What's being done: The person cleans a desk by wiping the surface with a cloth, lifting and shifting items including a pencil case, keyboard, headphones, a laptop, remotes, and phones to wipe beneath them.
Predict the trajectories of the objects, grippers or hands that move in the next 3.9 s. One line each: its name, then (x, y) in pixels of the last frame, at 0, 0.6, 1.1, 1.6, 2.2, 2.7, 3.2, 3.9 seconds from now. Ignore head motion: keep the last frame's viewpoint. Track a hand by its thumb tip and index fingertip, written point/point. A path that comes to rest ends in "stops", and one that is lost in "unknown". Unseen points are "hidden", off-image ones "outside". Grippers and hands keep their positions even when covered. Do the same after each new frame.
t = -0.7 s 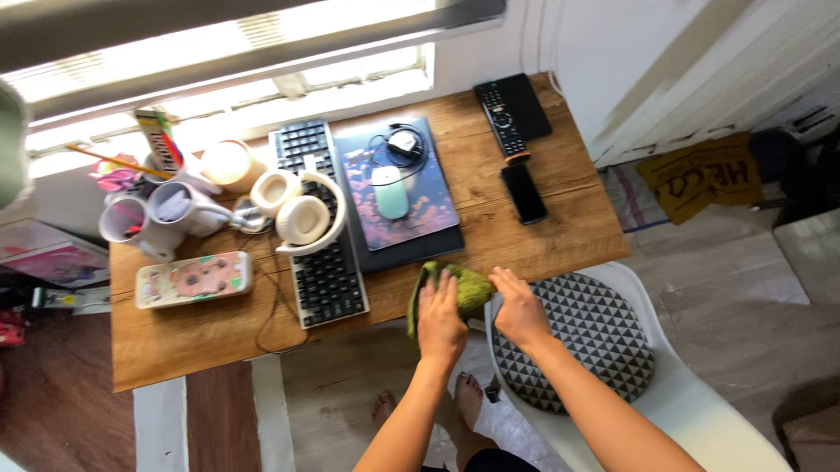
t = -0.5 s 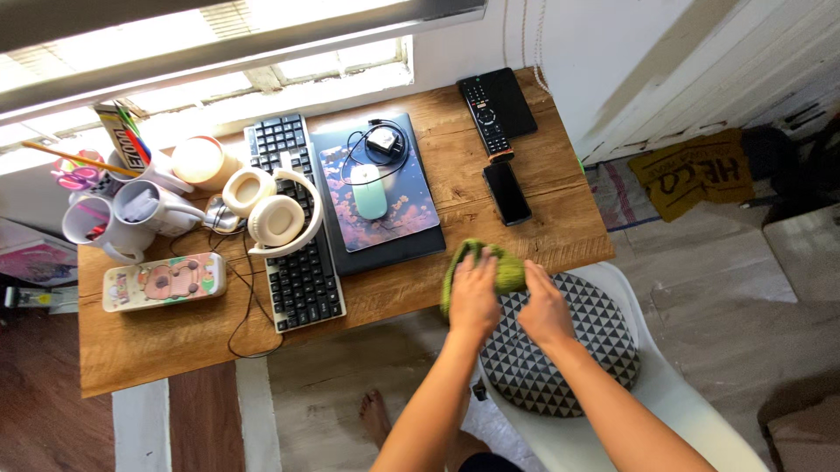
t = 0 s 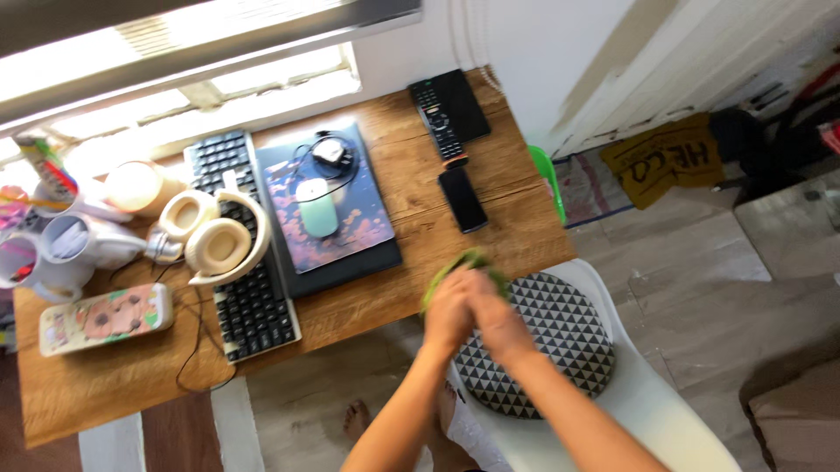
green cleaning cloth: (466, 275) (523, 267) (447, 284) (353, 315) (446, 282) stops
white chair with patterned cushion: (571, 376) (571, 376) (571, 376) (571, 376) (571, 376) (564, 392) (515, 395) (475, 368)
left hand: (477, 291)/(483, 279) (382, 357)/(383, 334) (350, 415)/(353, 397) (310, 451)/(315, 433) outside/(324, 454) (536, 444)/(508, 435) outside/(463, 454) (432, 430)/(417, 414)
right hand: (478, 303)/(470, 275) (539, 272)/(544, 258) (436, 286)/(449, 262) (370, 333)/(355, 302) (454, 291)/(427, 261) (669, 409)/(677, 393) (612, 458)/(622, 441) (563, 398)/(576, 379)

